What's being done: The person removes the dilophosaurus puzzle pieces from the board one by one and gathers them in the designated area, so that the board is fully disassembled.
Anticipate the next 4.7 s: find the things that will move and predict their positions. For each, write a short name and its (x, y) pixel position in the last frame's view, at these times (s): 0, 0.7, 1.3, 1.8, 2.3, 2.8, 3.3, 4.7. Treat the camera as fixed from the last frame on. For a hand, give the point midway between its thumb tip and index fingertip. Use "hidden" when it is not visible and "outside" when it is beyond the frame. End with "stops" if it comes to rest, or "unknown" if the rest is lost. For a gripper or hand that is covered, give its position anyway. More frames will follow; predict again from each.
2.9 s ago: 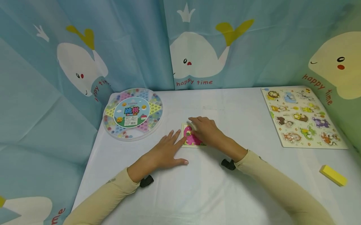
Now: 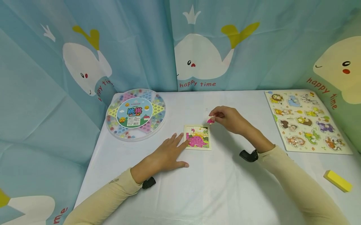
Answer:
puzzle piece with pink dinosaur head: (211, 120) (229, 128) stops
right hand: (219, 119) (236, 126) (235, 122) (216, 120) (202, 130) stops

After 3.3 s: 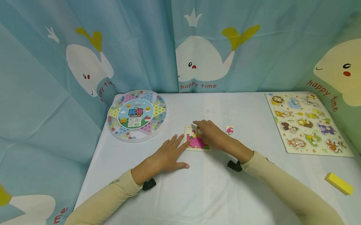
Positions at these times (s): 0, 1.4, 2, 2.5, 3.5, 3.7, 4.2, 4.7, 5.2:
pale puzzle piece with pink spot: (196, 129) (197, 130) (221, 118) (245, 128) stops
right hand: (203, 130) (204, 131) (232, 118) (256, 125) (249, 125) (240, 123) (213, 131) stops

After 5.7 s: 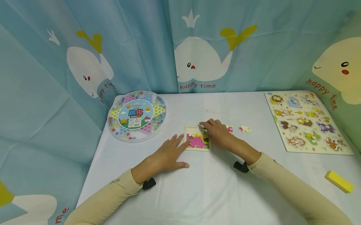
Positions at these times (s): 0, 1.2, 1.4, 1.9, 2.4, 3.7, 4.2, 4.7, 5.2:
puzzle corner piece with dark green leaves: (202, 128) (205, 130) (210, 127) (248, 117) (260, 129) stops
right hand: (209, 130) (213, 129) (220, 126) (255, 116) (269, 127) (217, 127) (199, 138) stops

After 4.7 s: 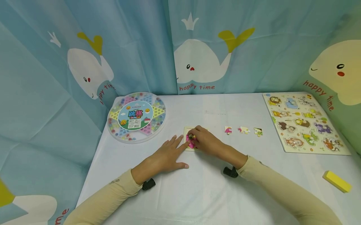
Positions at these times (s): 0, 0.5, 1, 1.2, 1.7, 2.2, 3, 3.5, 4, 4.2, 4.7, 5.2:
puzzle piece with pink dinosaur neck: (190, 137) (190, 137) (190, 137) (190, 137) (190, 137) (190, 136) (221, 131) (230, 141) stops
right hand: (197, 139) (197, 139) (198, 137) (199, 137) (199, 137) (199, 136) (230, 131) (239, 140) (237, 139) (230, 136) (206, 136) (202, 138)

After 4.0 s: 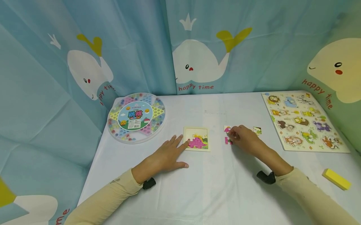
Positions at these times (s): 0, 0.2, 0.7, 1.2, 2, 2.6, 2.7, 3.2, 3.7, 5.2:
pink and yellow puzzle piece: (197, 139) (197, 139) (197, 139) (197, 136) (197, 136) (206, 133) (214, 131) (245, 134) (244, 141) (244, 142)
right hand: (236, 138) (229, 135) (205, 135) (202, 138) (203, 138) (216, 131) (223, 129) (254, 131) (252, 138) (211, 139)

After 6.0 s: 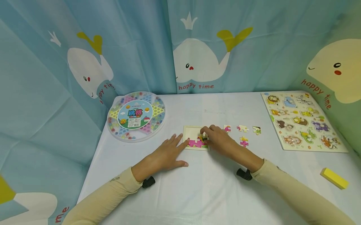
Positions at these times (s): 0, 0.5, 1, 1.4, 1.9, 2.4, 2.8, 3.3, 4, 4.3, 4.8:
green and yellow puzzle piece: (203, 136) (202, 136) (213, 130) (245, 127) (259, 142) stops
right hand: (210, 138) (210, 137) (223, 129) (254, 126) (268, 140) (268, 141) (246, 133) (199, 138) (194, 140) (195, 141) (196, 139)

